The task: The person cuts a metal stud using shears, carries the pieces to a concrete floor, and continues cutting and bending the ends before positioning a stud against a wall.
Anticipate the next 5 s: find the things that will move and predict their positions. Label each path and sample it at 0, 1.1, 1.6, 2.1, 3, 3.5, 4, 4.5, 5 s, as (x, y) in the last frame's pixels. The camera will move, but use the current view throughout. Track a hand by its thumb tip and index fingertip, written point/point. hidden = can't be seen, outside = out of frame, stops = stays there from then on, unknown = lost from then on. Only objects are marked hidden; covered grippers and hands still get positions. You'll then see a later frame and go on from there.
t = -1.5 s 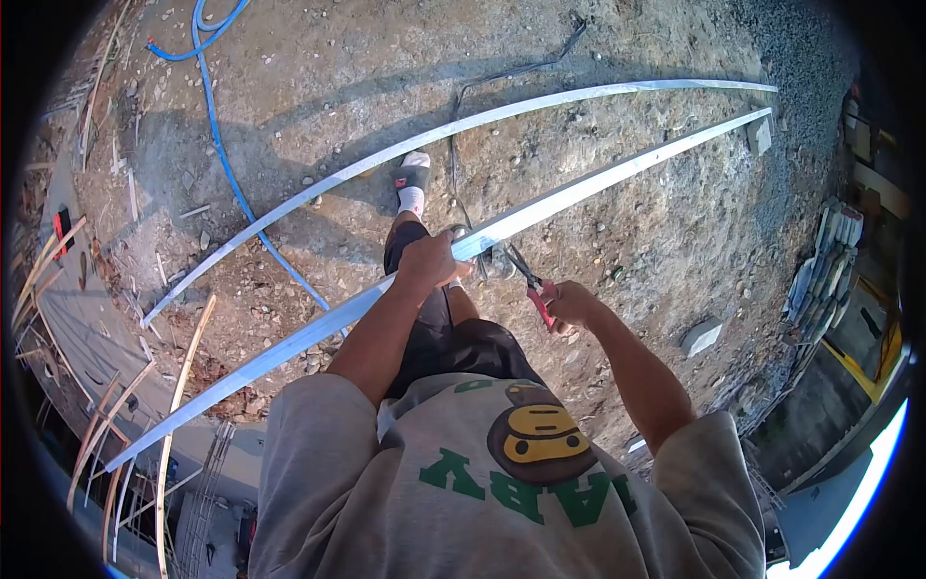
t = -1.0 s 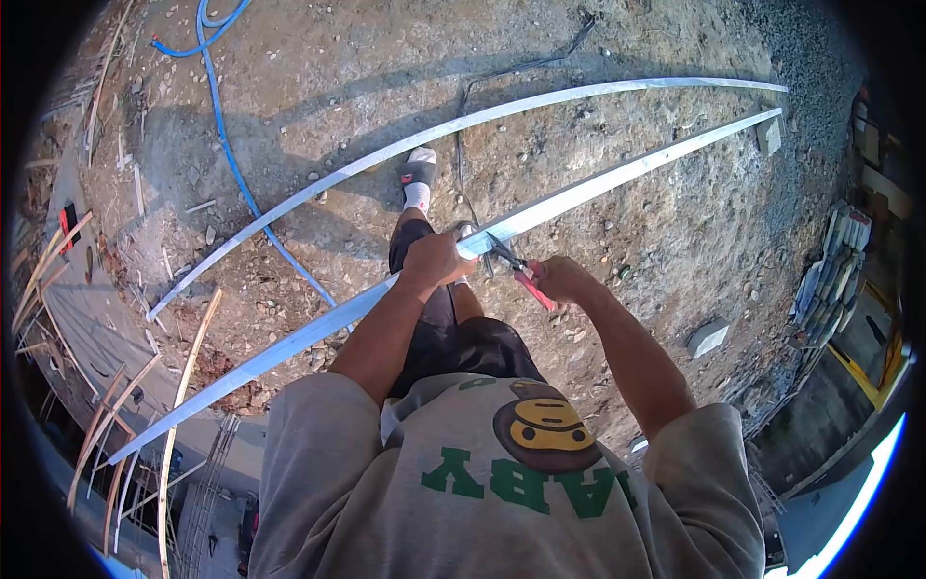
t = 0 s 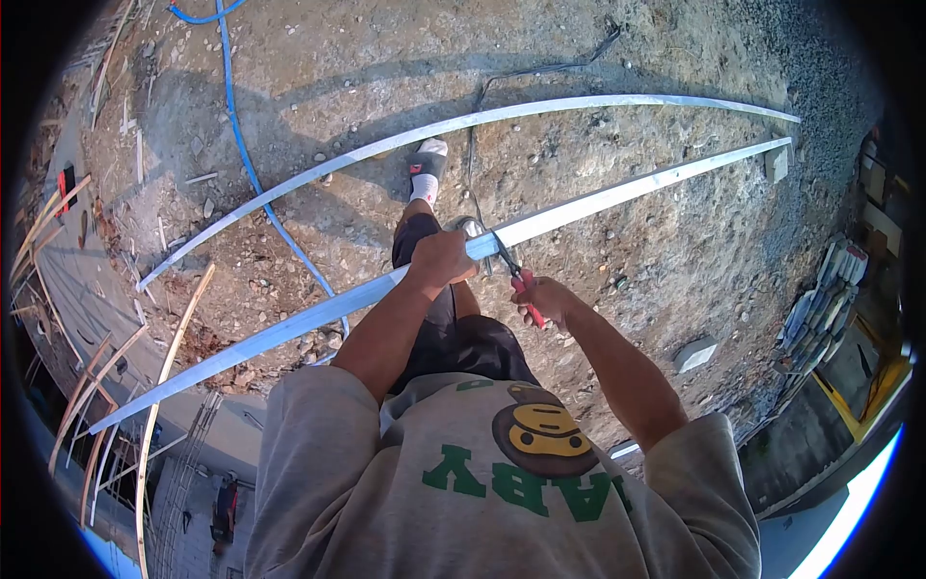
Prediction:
red-handled metal shears: (519, 278) (517, 294) (533, 334) (546, 361) (621, 284) (698, 215) (710, 154) (709, 144) (686, 140)
metal stud: (321, 314) (313, 286) (346, 231) (353, 287) (503, 227) (191, 196) (188, 63) (190, 52) (188, 12)
metal stud with end tab: (644, 184) (650, 198) (667, 222) (710, 249) (825, 256) (860, 223) (873, 187) (874, 174) (884, 170)
left hand: (463, 265)/(457, 251) (467, 277)/(462, 262) (478, 304)/(480, 276) (523, 328)/(517, 258) (660, 270)/(631, 206) (721, 197)/(672, 140) (754, 117)/(690, 76) (745, 98)/(672, 63) (770, 85)/(699, 45)
right hand: (510, 297)/(515, 302) (510, 312)/(519, 317) (529, 355)/(535, 359) (532, 390)/(540, 385) (596, 328)/(617, 282) (684, 259)/(661, 232) (704, 191)/(680, 180) (698, 179)/(666, 169) (670, 177)/(651, 166)

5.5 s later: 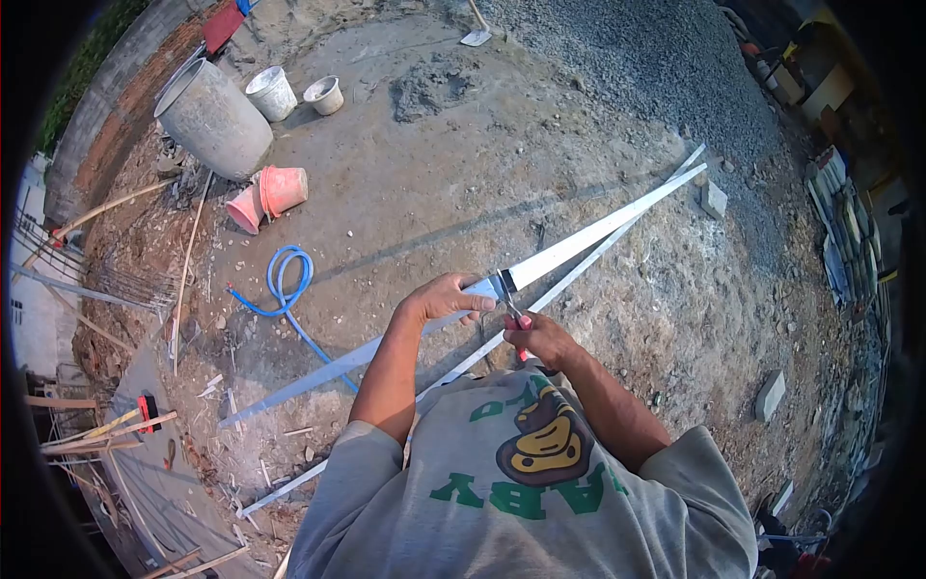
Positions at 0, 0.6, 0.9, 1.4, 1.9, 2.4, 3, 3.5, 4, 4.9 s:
red-handled metal shears: (518, 320) (516, 318) (515, 319) (509, 335) (521, 335) (531, 337) (516, 334) (530, 345) (613, 307) (555, 319)
metal stud: (359, 356) (360, 355) (360, 356) (343, 358) (409, 337) (346, 391) (333, 392) (376, 394) (408, 374) (417, 439)
metal stud with end tab: (608, 224) (608, 225) (610, 227) (600, 229) (576, 238) stops
left hand: (493, 306)/(487, 300) (493, 306)/(487, 298) (493, 308)/(490, 298) (481, 303)/(474, 297) (475, 323)/(462, 294) (486, 350)/(470, 317) (420, 334)/(400, 325) (335, 386)/(345, 388) (357, 364)/(374, 368) (381, 463)/(375, 456)
right hand: (506, 334)/(510, 335) (504, 331)/(508, 342) (504, 334)/(508, 343) (500, 353)/(506, 361) (500, 348)/(504, 362) (522, 327)/(509, 340) (498, 320)/(503, 323) (517, 350)/(520, 342) (603, 308)/(598, 296) (560, 328)/(558, 317)

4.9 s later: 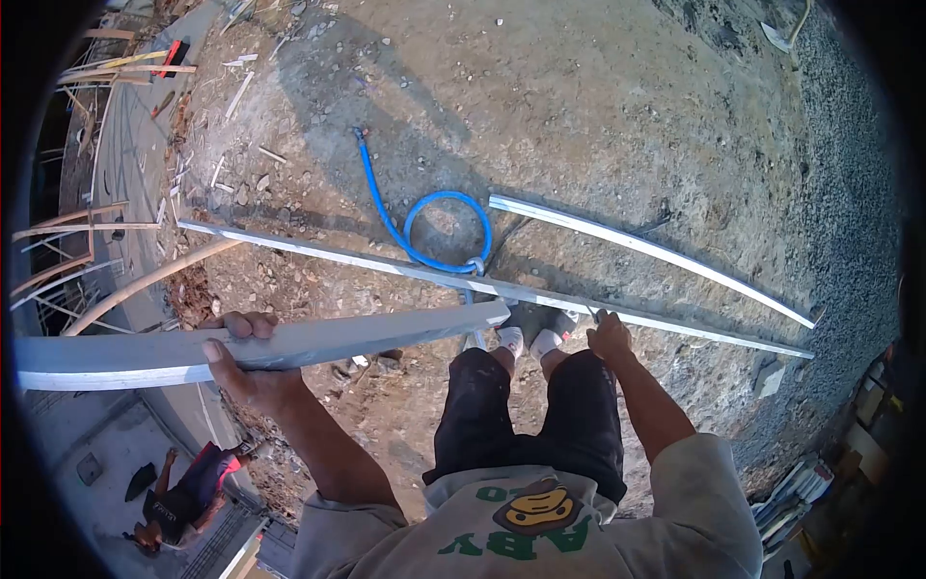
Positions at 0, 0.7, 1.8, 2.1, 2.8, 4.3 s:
red-handled metal shears: (596, 318) hidden (559, 210) hidden hidden hidden
metal stud: (289, 346) (374, 310) (336, 258) (291, 284) (154, 555) hidden
metal stud with end tab: (658, 252) (658, 252) (601, 231) (605, 244) (774, 233) hidden
long metal stud: (506, 289) (480, 287) (771, 354) stops
left hand: (204, 350)/(215, 320) (322, 295)/(319, 282) (380, 258)/(359, 250) (366, 274)/(345, 273) outside outside
right hand: (590, 333)/(599, 319) (527, 324)/(528, 303) (562, 229)/(568, 210) (579, 247)/(577, 228) (780, 271)/(780, 220) unknown

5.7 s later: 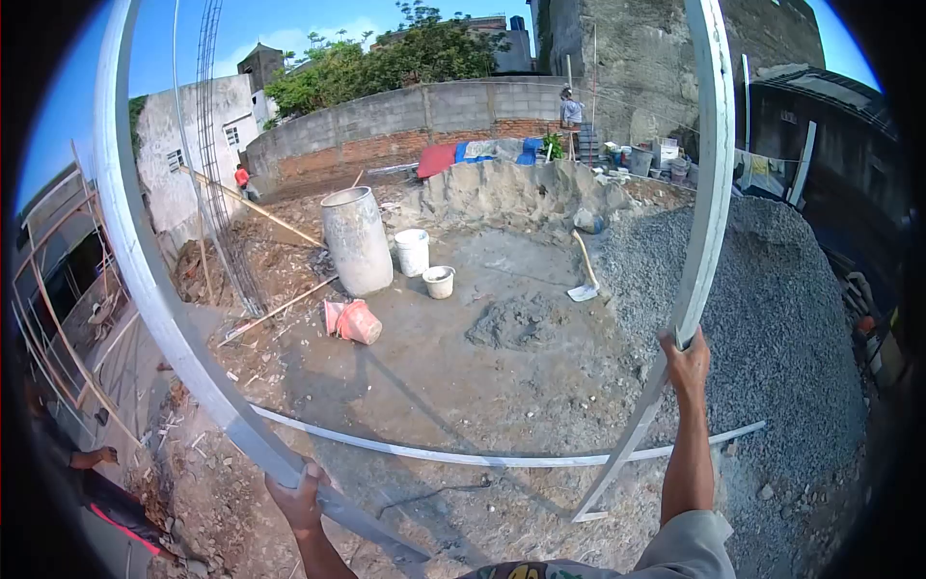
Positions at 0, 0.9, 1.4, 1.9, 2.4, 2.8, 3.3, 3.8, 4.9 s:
red-handled metal shears: hidden hidden hidden (239, 484) (248, 498) (230, 501) (251, 502) (258, 516) outside
metal stud: (195, 369) (253, 479) (242, 524) (211, 533) (207, 531) (128, 400) (141, 343) (207, 433) hidden
metal stud with end tab: (692, 297) (319, 463) (270, 528) (254, 518) (253, 513) (157, 384) (167, 328) (217, 411) hidden
left hand: (311, 468)/(295, 458) (286, 485)/(273, 485) (264, 534)/(252, 520) (236, 541)/(229, 533) (256, 558)/(257, 543) (262, 527)/(255, 514) (273, 511)/(253, 487) (320, 531)/(263, 512) unknown
right hand: (663, 335)/(679, 329) (247, 437)/(291, 398) (220, 498)/(224, 452) (221, 500)/(221, 454) (229, 524)/(237, 473) (226, 522)/(237, 475) (239, 513)/(248, 472) (242, 533)/(243, 496) outside

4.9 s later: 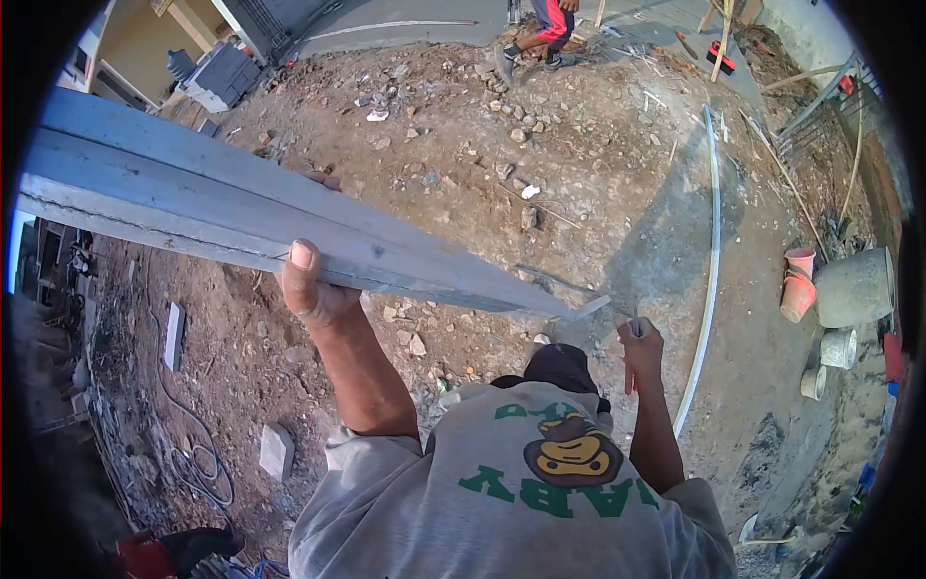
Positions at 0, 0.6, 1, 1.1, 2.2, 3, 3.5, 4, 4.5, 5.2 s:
red-handled metal shears: (632, 340) (513, 120) hidden hidden hidden outside outside outside hidden hidden
metal stud: (304, 214) (279, 88) (300, 64) (304, 49) outside outside outside outside outside outside
metal stud with end tab: (289, 249) (272, 129) (295, 79) (298, 60) outside outside outside outside outside outside
left hand: (299, 251)/(290, 172) (310, 89)/(316, 83) (327, 57)/(337, 58) (327, 41)/(336, 42) (306, 26)/(307, 31) outside/(314, 3) outside outside outside outside
right hand: (620, 324)/(629, 337) (493, 125)/(508, 125) (383, 95)/(388, 71) (375, 81)/(384, 62) outside outside outside outside outside outside

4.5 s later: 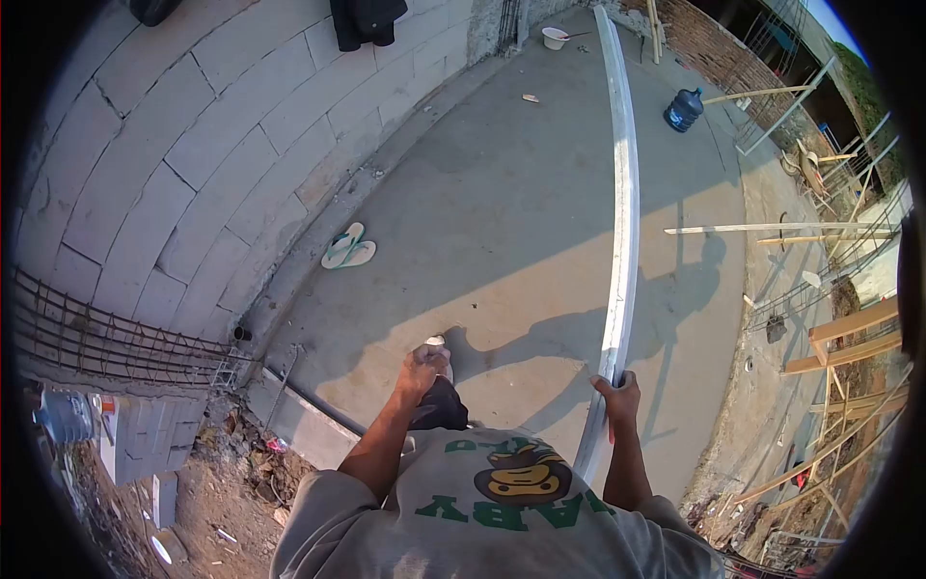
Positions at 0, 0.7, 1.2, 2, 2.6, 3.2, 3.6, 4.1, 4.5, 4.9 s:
red-handled metal shears: hidden hidden hidden hidden (598, 70) (582, 96) (565, 124) (556, 149) (553, 149) hidden
metal stud: (615, 311) (583, 149) (583, 89) (585, 67) (594, 66) (585, 89) (559, 132) (556, 143) (562, 134) (573, 125)
metal stud with end tab: (627, 313) (590, 121) (589, 64) (585, 49) (594, 55) (587, 76) (565, 110) (563, 101) stops
left hand: (445, 355)/(444, 354) (515, 120)/(513, 126) (526, 59)/(524, 64) (551, 27)/(546, 31) (586, 47)/(583, 51) (588, 71)/(588, 74) (586, 99)/(587, 102) (580, 108)/(583, 112) (580, 117)/(585, 121) (570, 123)/(562, 133)
right hand: (597, 381)/(614, 378) (564, 201)/(586, 216) (572, 109)/(589, 124) (573, 68)/(586, 79) (585, 61)/(595, 72) (575, 88)/(584, 93) (561, 111)/(569, 115) (560, 137)/(565, 142) (555, 140)/(557, 143) (568, 130)/(572, 133)

